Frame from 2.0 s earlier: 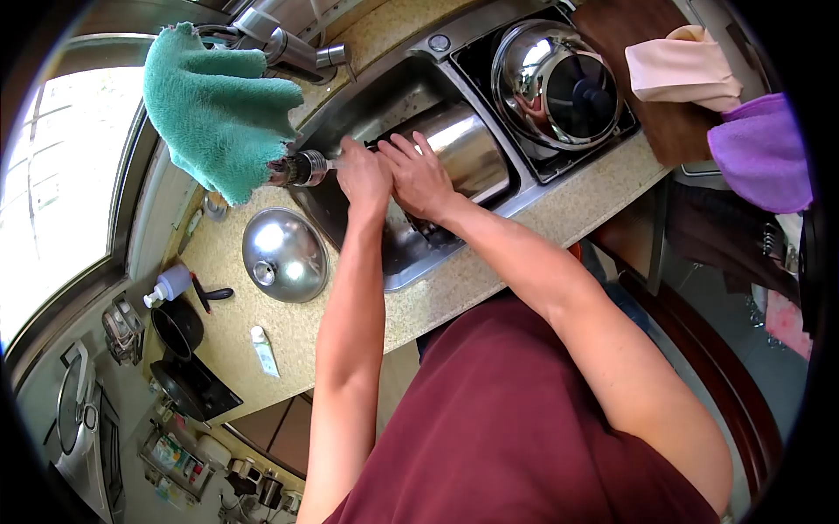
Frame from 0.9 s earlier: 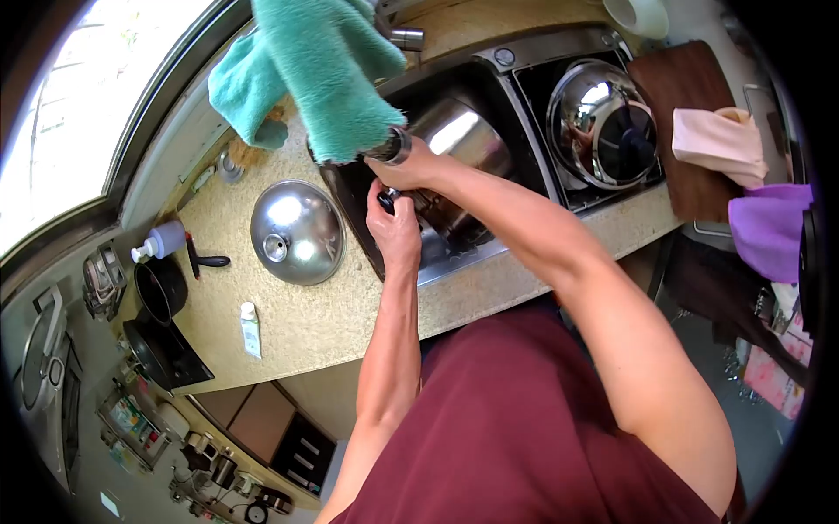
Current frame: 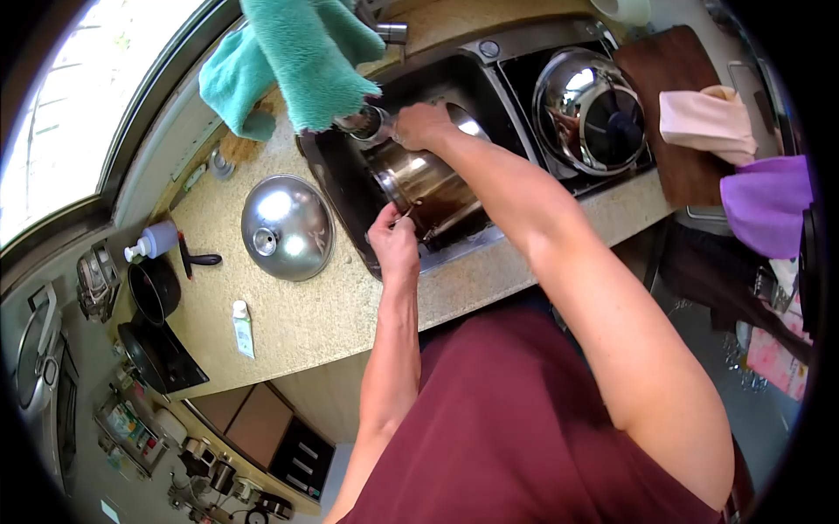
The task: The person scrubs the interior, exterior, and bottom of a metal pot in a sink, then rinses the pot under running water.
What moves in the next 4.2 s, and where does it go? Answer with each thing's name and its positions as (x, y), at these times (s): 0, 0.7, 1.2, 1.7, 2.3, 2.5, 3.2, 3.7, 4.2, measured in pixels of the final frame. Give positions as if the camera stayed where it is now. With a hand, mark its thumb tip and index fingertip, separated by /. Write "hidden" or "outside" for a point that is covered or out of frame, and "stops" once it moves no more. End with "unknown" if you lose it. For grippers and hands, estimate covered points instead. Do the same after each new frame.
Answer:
stainless steel pot with black handles: (433, 173) (443, 168) (445, 166) (442, 157) (454, 164) (440, 168) (442, 171) (439, 181) (454, 173)
left hand: (406, 219)/(412, 202) (413, 234)/(414, 210) (405, 213)/(406, 208) (412, 219)/(417, 206) (401, 171)/(406, 182) (392, 171)/(398, 187) (427, 174)/(436, 185) (424, 180)/(433, 188) (428, 171)/(428, 166)
right hand: (392, 138)/(401, 137) (391, 144)/(408, 138) (373, 147)/(380, 143) (372, 159)/(383, 133) (454, 106)/(463, 114) (445, 130)/(452, 124) (368, 140)/(381, 122) (365, 138)/(370, 136) (394, 130)/(400, 132)

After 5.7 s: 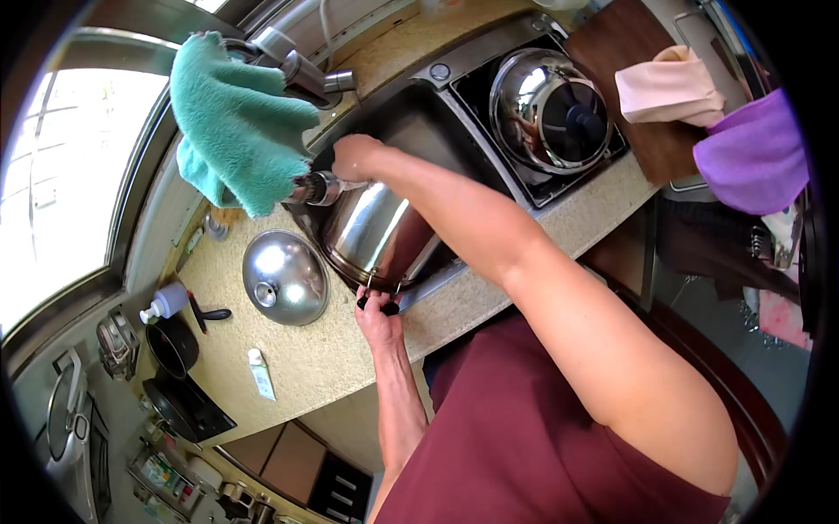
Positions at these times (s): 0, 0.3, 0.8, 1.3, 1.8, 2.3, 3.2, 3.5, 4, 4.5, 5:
stainless steel pot with black handles: (380, 231) (392, 217) (395, 193) (406, 166) (393, 211) (380, 209) (392, 198) (393, 198) (383, 202) (374, 204) (369, 207)
left hand: (385, 294)/(372, 275) (384, 298)/(370, 276) (385, 253)/(380, 245) (365, 132)/(374, 159) (356, 151)/(354, 144) (339, 162)/(324, 147) (361, 243)/(363, 253) (359, 229)/(362, 244) (353, 249)/(346, 236) (342, 257)/(338, 243) (396, 219)/(353, 219)
right hand: (338, 168)/(347, 159) (400, 146)/(400, 158) (449, 163)/(449, 162) (395, 195)/(390, 170) (375, 168)/(376, 150) (341, 168)/(344, 148) (339, 184)/(333, 167) (345, 127)/(338, 122) (374, 189)/(372, 181) (389, 199)/(397, 195) (329, 178)/(337, 172)

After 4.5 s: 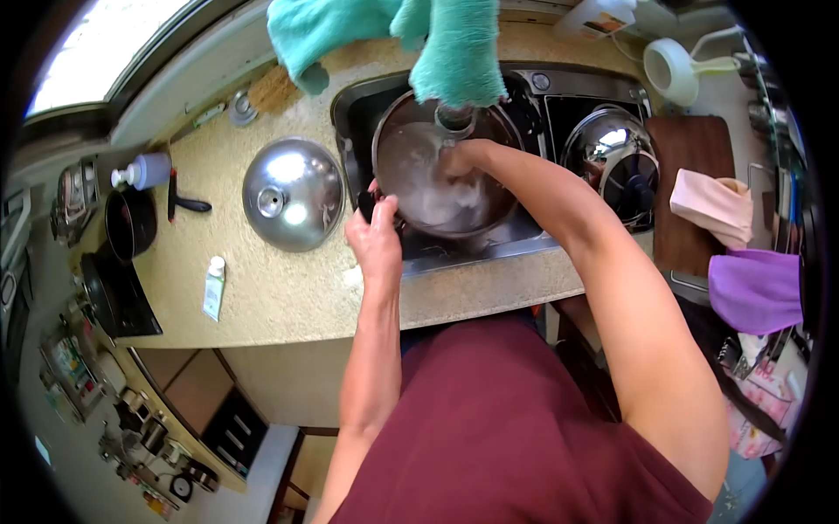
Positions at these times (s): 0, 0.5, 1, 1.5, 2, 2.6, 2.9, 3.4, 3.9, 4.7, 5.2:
stainless steel pot with black handles: (447, 162) (430, 163) (451, 168) (482, 178) (485, 177) (465, 173) (460, 168) (456, 185) (492, 241) (502, 233) (452, 197)
left hand: (390, 198)/(386, 182) (460, 188)/(411, 166) (470, 219)/(465, 211) (451, 132)/(445, 111) (453, 86)/(432, 81) (448, 114)/(449, 95) (404, 129)/(393, 120) (469, 219)/(445, 215) (462, 205)/(460, 218) (463, 192)/(466, 215) (470, 208)/(452, 214)
right hand: (433, 165)/(439, 165) (401, 116)/(408, 115) (424, 137)/(432, 131) (442, 203)/(447, 191) (455, 221)/(456, 212) (466, 243)/(463, 238) (510, 215)/(502, 214) (498, 199)/(500, 187) (480, 195)/(464, 174) (470, 181)/(458, 164) (487, 203)/(491, 173)

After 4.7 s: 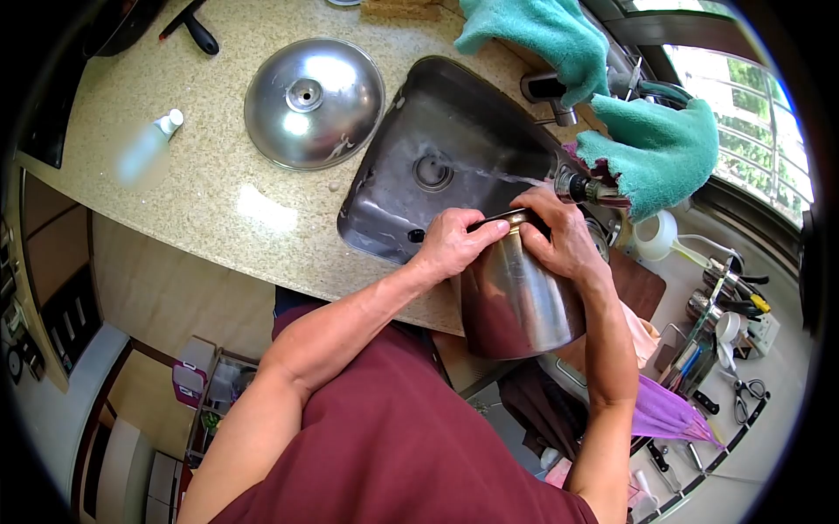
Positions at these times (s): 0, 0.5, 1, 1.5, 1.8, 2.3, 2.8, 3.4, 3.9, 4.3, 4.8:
stainless steel pot with black handles: (518, 278) (506, 228) (496, 194) (481, 199) (480, 210) (483, 200) (483, 196) (473, 201) (470, 183) (456, 182) (463, 190)
left hand: (505, 227)/(485, 242) (515, 247)/(490, 239) (430, 167)/(427, 151) (428, 182)/(430, 159) (426, 192)/(430, 155) (425, 193)/(427, 156) (438, 195)/(448, 158) (443, 209)/(446, 166) (455, 216)/(449, 171) (491, 210)/(494, 183) (533, 174)/(523, 168)
right hand: (527, 227)/(522, 207) (533, 253)/(548, 234) (521, 262)/(530, 262) (488, 180)/(475, 168) (454, 158)/(454, 156) (425, 166)/(426, 160) (431, 167)/(430, 166) (500, 152)/(489, 150) (462, 143)/(458, 146) (500, 175)/(490, 176) (518, 196)/(498, 207)

